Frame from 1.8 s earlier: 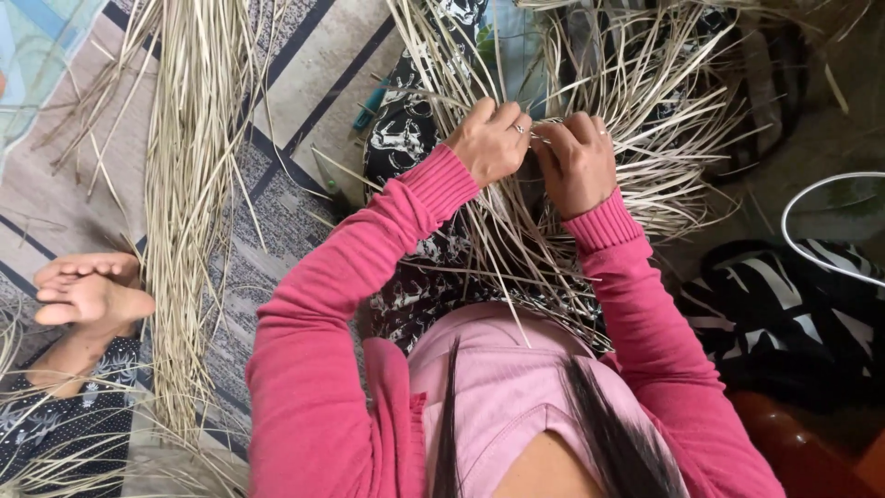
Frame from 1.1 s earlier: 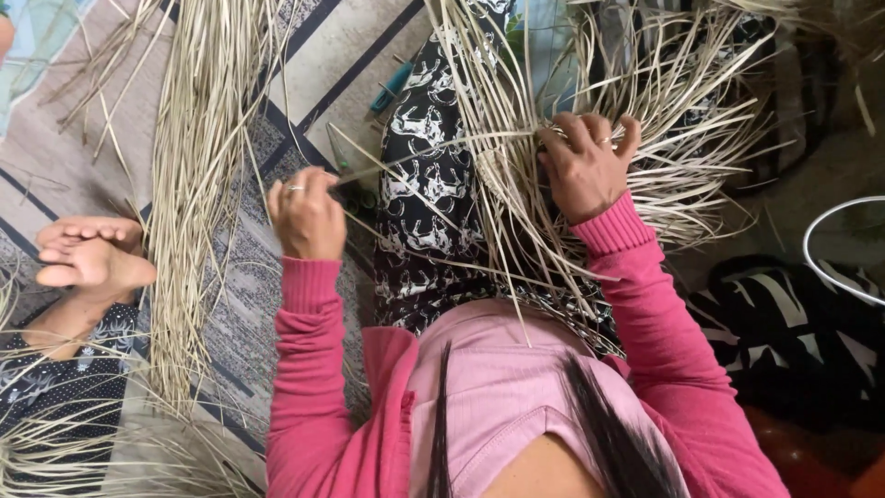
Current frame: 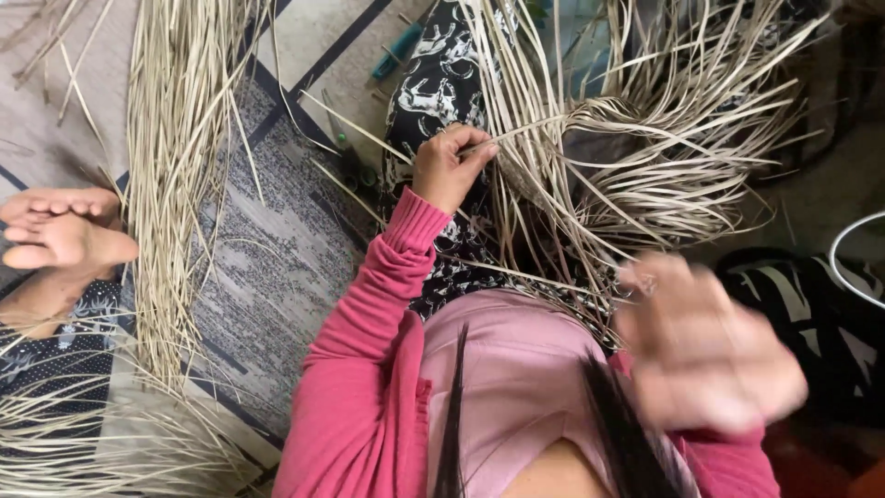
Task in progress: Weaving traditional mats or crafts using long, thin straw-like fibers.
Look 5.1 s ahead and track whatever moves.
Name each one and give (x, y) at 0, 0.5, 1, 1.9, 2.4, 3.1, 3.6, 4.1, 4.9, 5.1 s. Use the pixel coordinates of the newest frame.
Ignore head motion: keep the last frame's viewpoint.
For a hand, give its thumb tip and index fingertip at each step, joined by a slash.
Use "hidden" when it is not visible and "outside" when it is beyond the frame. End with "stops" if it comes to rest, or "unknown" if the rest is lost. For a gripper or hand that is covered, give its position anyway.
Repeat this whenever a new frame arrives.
left hand: (493, 146)/(488, 147) (492, 132)/(490, 137) (484, 137)/(488, 139) (497, 141)/(496, 144) (494, 143)/(495, 146) (509, 148)/(499, 144) (505, 152)/(506, 143) (497, 153)/(507, 152) (512, 146)/(514, 147) (524, 156)/(518, 152)
right hand: (647, 357)/(654, 354) (610, 107)/(605, 97) (567, 177)/(558, 171) (574, 144)/(585, 114) (613, 81)/(580, 77) (510, 156)/(505, 134) (515, 132)/(512, 126) (512, 174)/(513, 170) (515, 151)/(518, 141) (515, 129)/(525, 121)

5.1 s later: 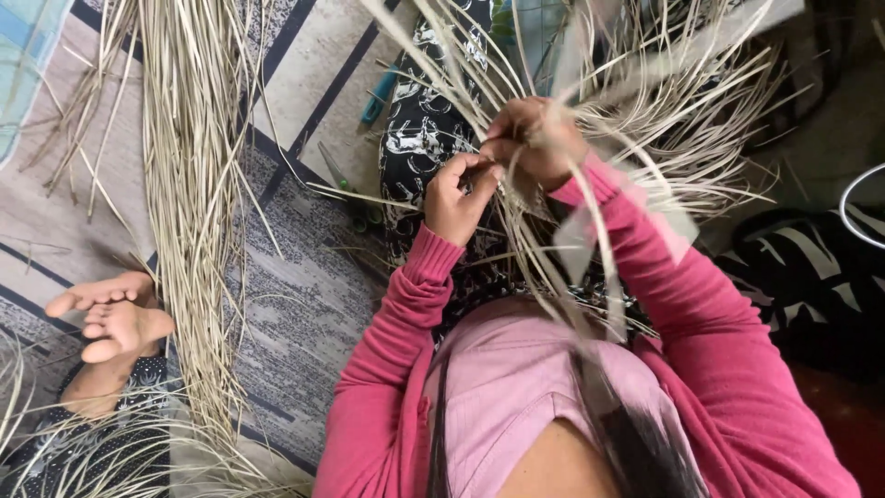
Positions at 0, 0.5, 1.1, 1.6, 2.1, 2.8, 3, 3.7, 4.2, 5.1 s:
left hand: (499, 170)/(493, 166) (494, 162)/(488, 172) (482, 154)/(478, 162) (494, 164)/(490, 164) (491, 163)/(489, 156) (491, 155)/(492, 161) (491, 153)/(493, 159) (496, 163)/(490, 167) stops
right hand: (487, 143)/(495, 134) (496, 160)/(503, 150) (497, 169)/(496, 165) (482, 149)/(490, 145) (491, 164)/(497, 142) (498, 159)/(501, 150) (496, 159)/(498, 152) (493, 152)/(510, 145) (498, 149)/(508, 145) (505, 188)/(502, 174)

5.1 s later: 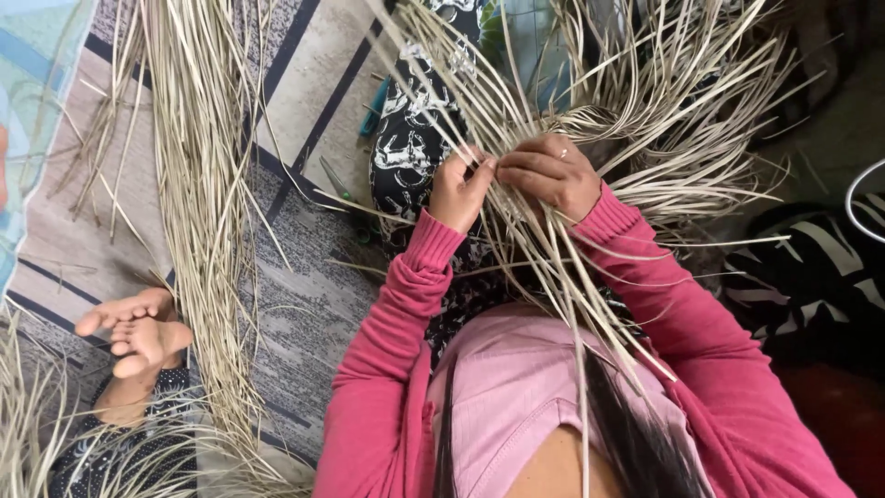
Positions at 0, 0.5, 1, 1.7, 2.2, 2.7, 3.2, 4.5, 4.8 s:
partly woven straw basket with long loose strands: (548, 169) (541, 182) (537, 184) (549, 191) stops
right hand: (505, 186)/(502, 172) (490, 159)/(489, 149) (500, 167)/(501, 167) (505, 162)/(511, 149) (500, 167)/(508, 165) (499, 157)/(507, 158) (503, 163)/(506, 155) (501, 162)/(515, 152) (511, 162)/(518, 154)

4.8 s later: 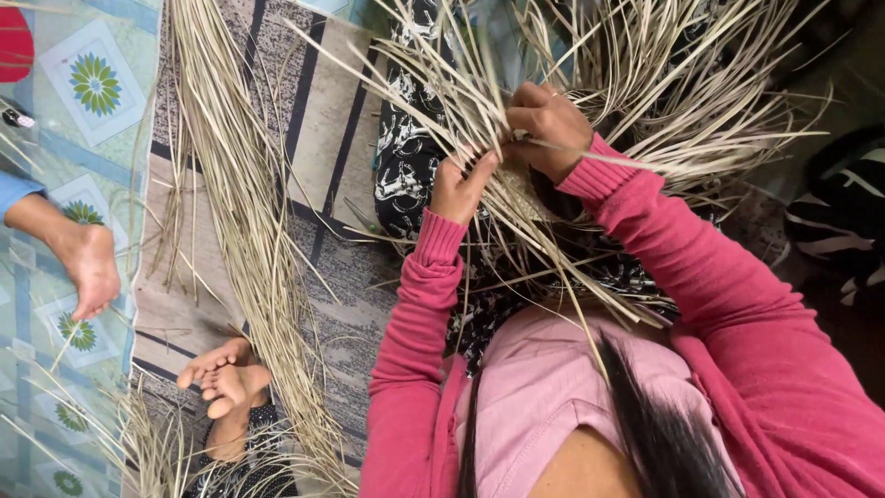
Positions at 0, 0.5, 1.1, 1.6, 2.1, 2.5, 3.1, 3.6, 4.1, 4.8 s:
left hand: (495, 160)/(496, 146) (490, 157)/(485, 140) (490, 156)/(492, 148) (496, 160)/(469, 149) (493, 157)/(494, 146) (503, 158)/(497, 144) (490, 153)/(475, 147) (500, 149)/(491, 137) (491, 144)/(490, 145) (498, 145)/(474, 142)
right hand: (502, 147)/(506, 137) (494, 140)/(500, 130) (503, 159)/(502, 152) (501, 130)/(501, 117) (512, 157)/(503, 153) (497, 122)/(504, 126) (505, 149)/(500, 149) (507, 121)/(506, 118) (501, 146)/(503, 138) (519, 140)/(509, 138)

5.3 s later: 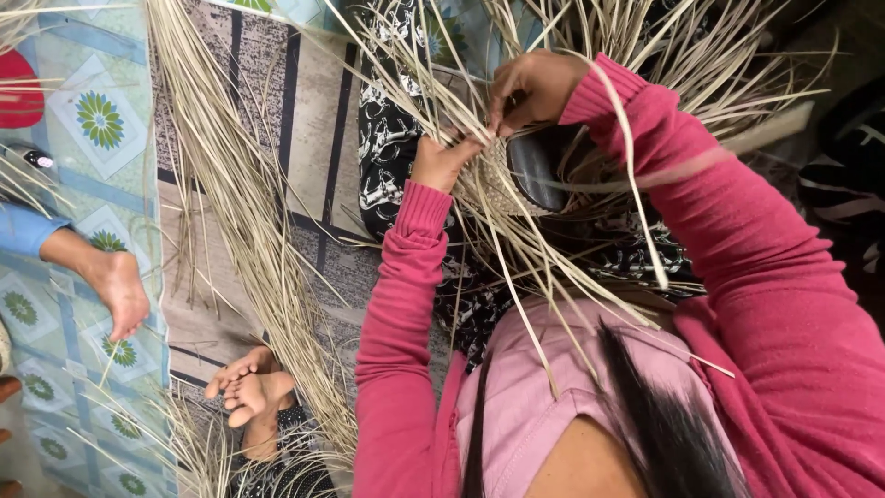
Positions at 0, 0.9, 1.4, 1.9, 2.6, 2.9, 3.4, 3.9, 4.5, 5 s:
partly woven straw basket with long loose strands: (526, 163) (525, 165) (529, 161) (526, 163) (526, 144) (525, 153) (529, 155) (528, 144) stops
left hand: (480, 140)/(469, 152) (483, 141)/(460, 133) (488, 142)/(451, 138) (484, 144)/(466, 134) (479, 135)/(446, 123) (489, 124)/(467, 130) (494, 129)/(481, 125) (497, 127)/(479, 113) (497, 123)/(452, 114) (497, 117)/(466, 107)
right hand: (503, 126)/(497, 121) (496, 132)/(490, 133) (499, 105)/(488, 111) (479, 110)/(479, 108) (524, 217)/(523, 219) (521, 110)/(514, 112) (493, 74)/(489, 74) (447, 3)/(447, 21) (509, 104)/(504, 95) (487, 123)/(490, 117)

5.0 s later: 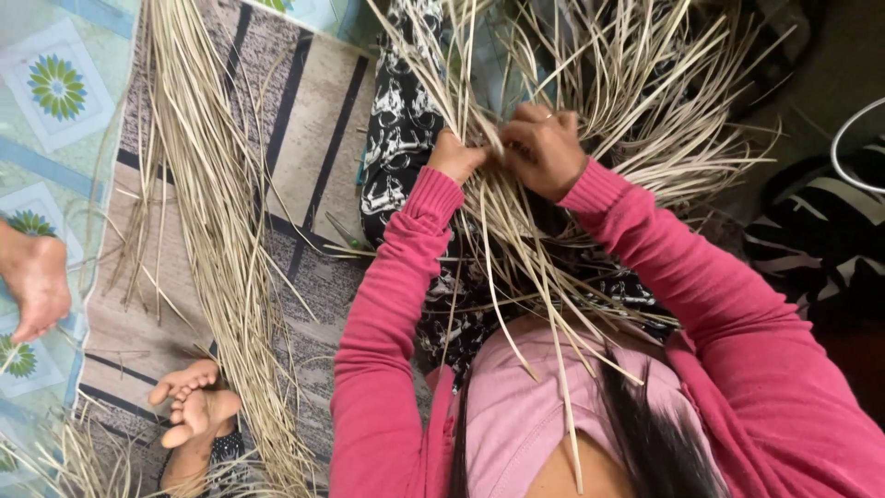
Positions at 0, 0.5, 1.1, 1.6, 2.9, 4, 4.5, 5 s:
partly woven straw basket with long loose strands: (528, 177) (533, 176) (508, 177) (494, 172) (472, 167) (469, 165) (466, 167) (478, 161)
left hand: (503, 153)/(472, 139) (498, 164)/(487, 151) (318, 199)/(299, 204) (457, 143)/(453, 136) (419, 179)/(421, 192) (401, 192)/(410, 187) (407, 186)/(401, 179) (409, 179)/(407, 180)
right hand: (500, 156)/(504, 151) (466, 231)/(440, 236) (494, 234)/(468, 225) (563, 275)/(530, 264) (431, 145)/(432, 130) (469, 196)/(450, 130) (471, 193)/(440, 137) (493, 123)/(477, 114)

